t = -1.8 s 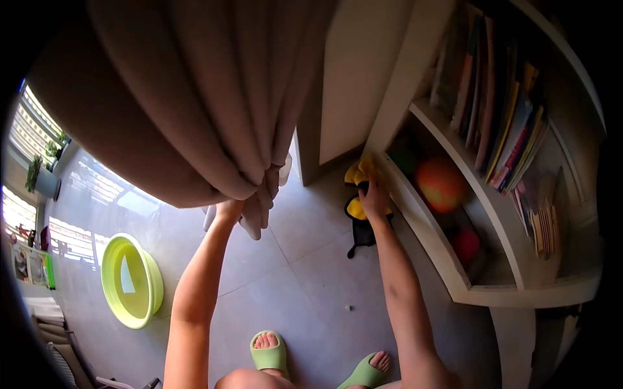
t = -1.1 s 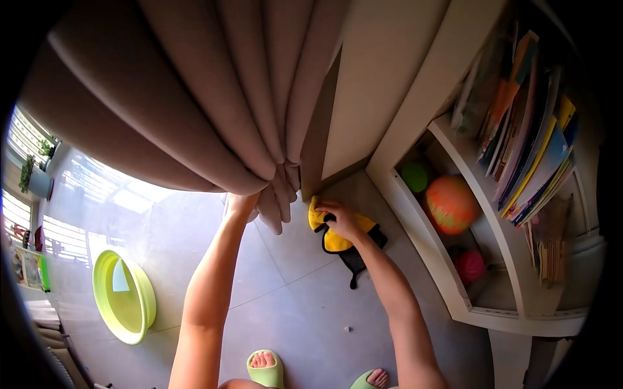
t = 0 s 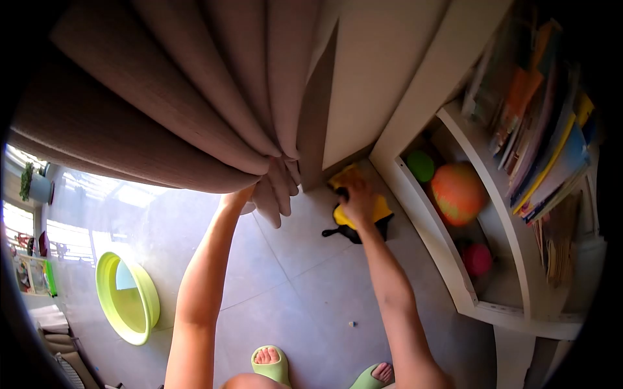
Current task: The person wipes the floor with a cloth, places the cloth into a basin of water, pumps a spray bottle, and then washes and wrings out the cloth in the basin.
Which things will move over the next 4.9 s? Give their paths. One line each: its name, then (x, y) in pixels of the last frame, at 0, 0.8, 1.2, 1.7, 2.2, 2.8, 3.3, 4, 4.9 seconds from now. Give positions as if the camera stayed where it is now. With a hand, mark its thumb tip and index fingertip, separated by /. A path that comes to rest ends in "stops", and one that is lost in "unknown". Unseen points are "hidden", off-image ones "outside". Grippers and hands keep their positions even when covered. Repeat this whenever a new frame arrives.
gray-mauve curtain: (209, 97) (420, 181) (500, 180) (518, 169) (436, 282) stops
yellow and black cloth: (358, 206) (425, 308) (406, 292) (333, 302) (331, 315) (123, 289) (140, 291) (180, 321) (321, 363)
green plastic basin: (128, 297) (128, 297) (128, 297) (128, 297) (128, 297) (142, 289) (146, 291) (180, 320) (321, 360)
left hand: (267, 158)/(258, 153) (352, 218)/(329, 194) (411, 188)/(394, 167) (395, 222)/(369, 185) (242, 333)/(237, 302) (112, 307)/(109, 302) (110, 290)/(113, 291) (124, 299)/(125, 302) (287, 329)/(270, 315)
right hand: (342, 197)/(345, 179) (440, 300)/(443, 289) (400, 285)/(422, 268) (314, 305)/(301, 293) (321, 315)/(312, 304) (107, 290)/(104, 277) (147, 278)/(150, 258) (225, 319)/(242, 324) (386, 378)/(384, 380)

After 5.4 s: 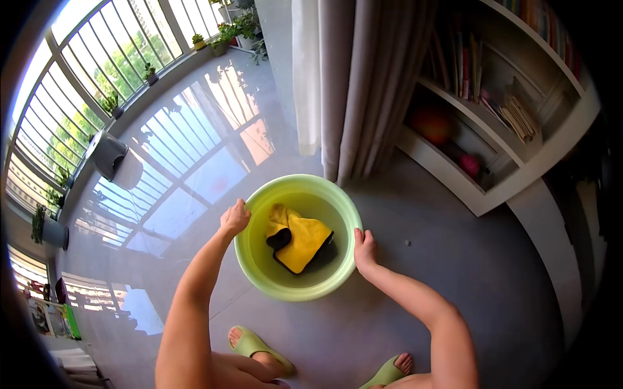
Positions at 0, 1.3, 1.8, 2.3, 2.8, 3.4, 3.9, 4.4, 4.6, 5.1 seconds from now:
yellow and black cloth: (299, 240) (253, 153) (251, 150) (250, 149) (244, 135) (259, 153) (240, 130) (243, 123) stops
green plastic basin: (298, 237) (246, 145) (245, 140) stops
left hand: (247, 209)/(242, 202) (212, 136)/(211, 134) (213, 131)/(213, 133) (217, 137)/(215, 140) (218, 115)/(220, 117) (225, 134)/(228, 132) (233, 104)/(239, 102) (253, 55)/(258, 54) (258, 49)/(266, 46) (292, 26)/(296, 27)
right hand: (355, 227)/(358, 238) (286, 127)/(294, 133) (287, 130)/(294, 133) (285, 126)/(294, 119) (233, 134)/(242, 134) (250, 158)/(261, 158) (241, 98)/(245, 102) (255, 53)/(258, 54) (263, 53)/(268, 53) (290, 33)/(294, 36)

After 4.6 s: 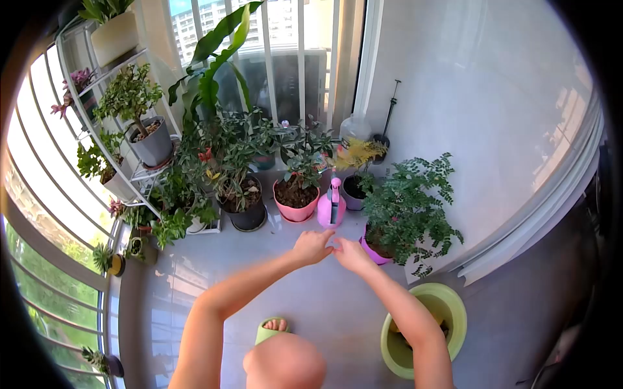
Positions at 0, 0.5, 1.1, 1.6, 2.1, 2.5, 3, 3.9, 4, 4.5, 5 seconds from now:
pink pump spray bottle: (332, 206) (330, 205) (321, 247) (319, 255) (320, 250) (320, 253) (317, 251) (321, 260) (323, 260) (344, 275) (356, 294)
left hand: (331, 247)/(331, 234) (330, 175)/(333, 173) (339, 203)/(336, 199) (334, 217)/(337, 213) (334, 206)/(336, 205) (333, 230)/(335, 228) (330, 223)/(327, 217) (341, 232)/(337, 226) (345, 234)/(343, 230) (336, 257)/(345, 250) (355, 274)/(364, 271)
right hand: (337, 248)/(337, 241) (338, 189)/(344, 191) (322, 244)/(333, 235) (315, 243)/(323, 243) (314, 246)/(320, 246) (315, 246)/(321, 245) (309, 245)/(316, 242) (313, 247)/(319, 246) (313, 249)/(319, 249) (349, 272)/(338, 282) (373, 286)/(359, 290)

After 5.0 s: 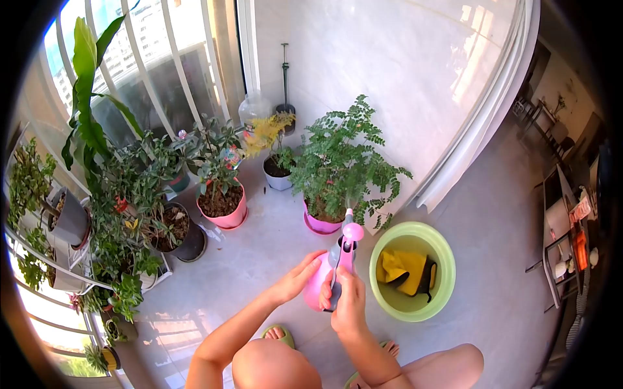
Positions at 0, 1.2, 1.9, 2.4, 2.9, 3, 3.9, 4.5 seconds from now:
pink pump spray bottle: (329, 274) (324, 276) (313, 264) (309, 262) (305, 261) (306, 261) (323, 264) (318, 264)
left hand: (317, 259)/(324, 250) (316, 261)/(319, 258) (307, 247)/(304, 247) (301, 247)/(300, 248) (297, 246)/(295, 247) (298, 246)/(296, 246) (316, 250)/(315, 251) (310, 249)/(310, 250)
right hand: (342, 266)/(330, 276) (344, 251)/(335, 264) (334, 232)/(326, 244) (329, 231)/(321, 243) (324, 230)/(316, 242) (326, 230)/(317, 242) (343, 237)/(334, 248) (337, 235)/(329, 246)

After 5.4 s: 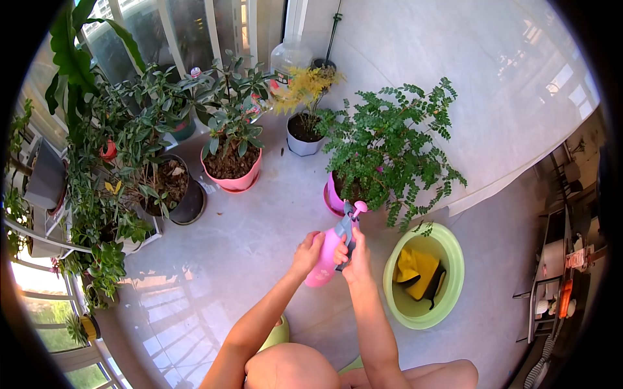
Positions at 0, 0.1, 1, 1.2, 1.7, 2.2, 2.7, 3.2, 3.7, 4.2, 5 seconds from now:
pink pump spray bottle: (329, 253) (329, 253) (321, 244) (318, 242) (316, 237) (319, 237) (317, 239) (316, 238) (315, 242) (312, 233) (340, 253)
left hand: (319, 232)/(318, 230) (318, 232)/(317, 231) (328, 230)/(321, 221) (331, 221)/(320, 220) (327, 215)/(330, 196) (341, 201)/(351, 186) (325, 218)/(336, 203) (334, 210)/(328, 208) (338, 209)/(343, 204) (324, 210)/(323, 194) (338, 282)/(317, 239)
right hand: (357, 224)/(345, 237) (355, 225)/(345, 238) (309, 250)/(310, 248) (304, 248)/(307, 245) (301, 240)/(306, 231) (300, 242)/(304, 241) (304, 237)/(309, 243) (303, 239)/(308, 244) (299, 242)/(304, 242) (296, 235)/(302, 238) (372, 237)/(355, 250)

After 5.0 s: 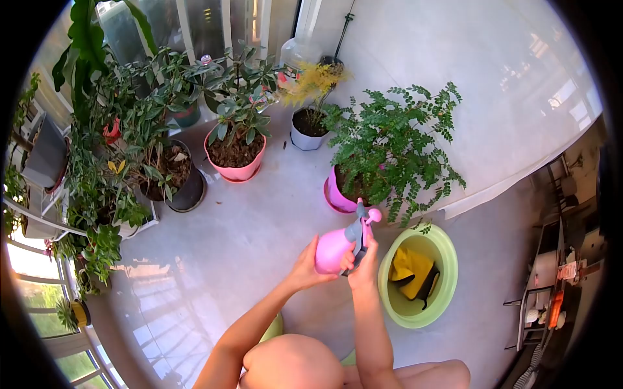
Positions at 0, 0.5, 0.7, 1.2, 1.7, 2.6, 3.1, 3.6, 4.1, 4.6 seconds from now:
pink pump spray bottle: (340, 247) (345, 242) (345, 242) (330, 231) (328, 224) (337, 230) (336, 239) (346, 244) stops
left hand: (335, 276)/(316, 232) (338, 271)/(324, 229) (339, 270)/(324, 228) (323, 260)/(308, 218) (322, 253)/(305, 213) (332, 257)/(317, 216) (332, 265)/(316, 225) (341, 271)/(326, 231) stops
right hand: (372, 232)/(355, 244) (375, 221)/(362, 234) (376, 220)/(363, 232) (361, 208)/(348, 221) (360, 200)/(348, 212) (370, 206)/(357, 218) (366, 214)/(353, 227) unknown

